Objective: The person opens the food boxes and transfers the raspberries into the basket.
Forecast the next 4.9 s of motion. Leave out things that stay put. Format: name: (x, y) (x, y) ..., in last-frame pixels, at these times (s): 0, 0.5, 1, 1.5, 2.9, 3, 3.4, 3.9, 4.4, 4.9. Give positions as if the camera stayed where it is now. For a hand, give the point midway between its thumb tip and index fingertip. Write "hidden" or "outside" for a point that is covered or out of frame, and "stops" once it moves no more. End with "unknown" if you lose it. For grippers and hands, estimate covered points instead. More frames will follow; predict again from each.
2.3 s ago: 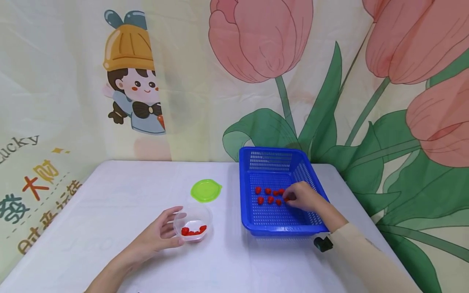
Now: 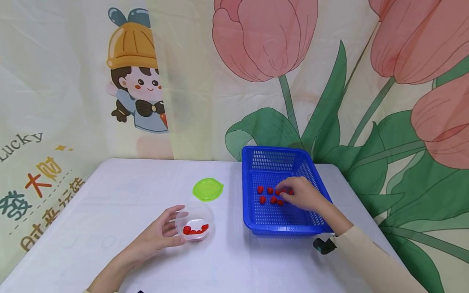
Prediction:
right hand: (265, 191) (237, 192) (203, 202) (188, 212) (177, 224) stops

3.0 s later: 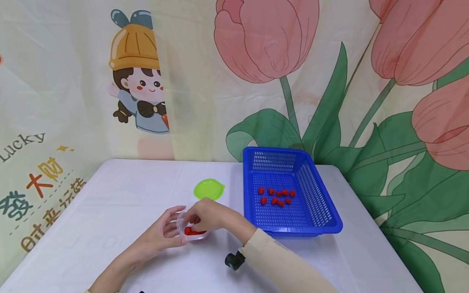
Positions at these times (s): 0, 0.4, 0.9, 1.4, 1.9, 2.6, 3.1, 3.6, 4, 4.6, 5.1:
red raspberry: (188, 231) (188, 231) (188, 231) (188, 229) (189, 229) (195, 223) (209, 213) (243, 202) (266, 199) (289, 200) (293, 200)
right hand: (178, 225) (177, 226) (177, 226) (177, 226) (177, 226) (184, 222) (199, 212) (233, 201) (255, 197) (278, 197) (280, 197)

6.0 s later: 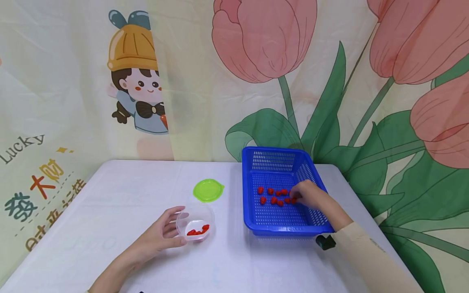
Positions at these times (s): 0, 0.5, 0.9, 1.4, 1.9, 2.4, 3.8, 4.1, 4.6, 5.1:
right hand: (280, 198) (281, 195) (279, 194) (246, 194) (209, 202) (187, 214) (181, 230) (181, 230) (179, 230) (182, 224)

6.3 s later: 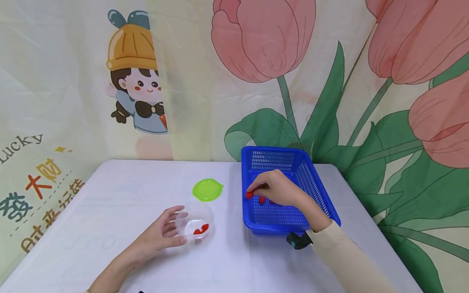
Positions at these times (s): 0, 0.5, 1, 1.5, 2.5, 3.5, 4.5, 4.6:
red raspberry: (249, 195) (261, 196) (263, 201) (264, 204) (263, 207) (270, 207) stops
right hand: (239, 192) (251, 193) (253, 197) (251, 200) (251, 205) (250, 199) (193, 210) (189, 212)

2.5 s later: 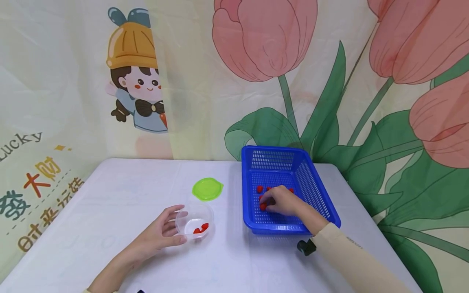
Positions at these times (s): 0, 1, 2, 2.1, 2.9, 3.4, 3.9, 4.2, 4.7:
right hand: (251, 205) (250, 198) (193, 209) (189, 211) (184, 226) (184, 229) (186, 233) (186, 232) (188, 222)

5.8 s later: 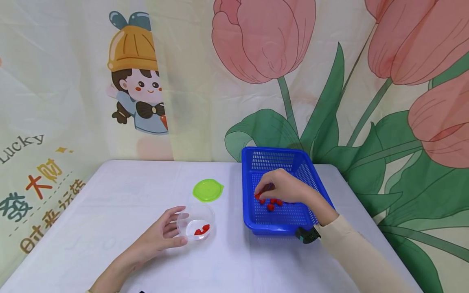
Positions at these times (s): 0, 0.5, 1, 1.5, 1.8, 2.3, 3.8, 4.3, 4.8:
red raspberry: (258, 196) (272, 201) (278, 202) (278, 204) (279, 205) (274, 207) hidden hidden (279, 209)
right hand: (245, 196) (260, 200) (266, 202) (266, 203) (266, 204) (261, 205) (235, 199) (203, 205) (190, 215)

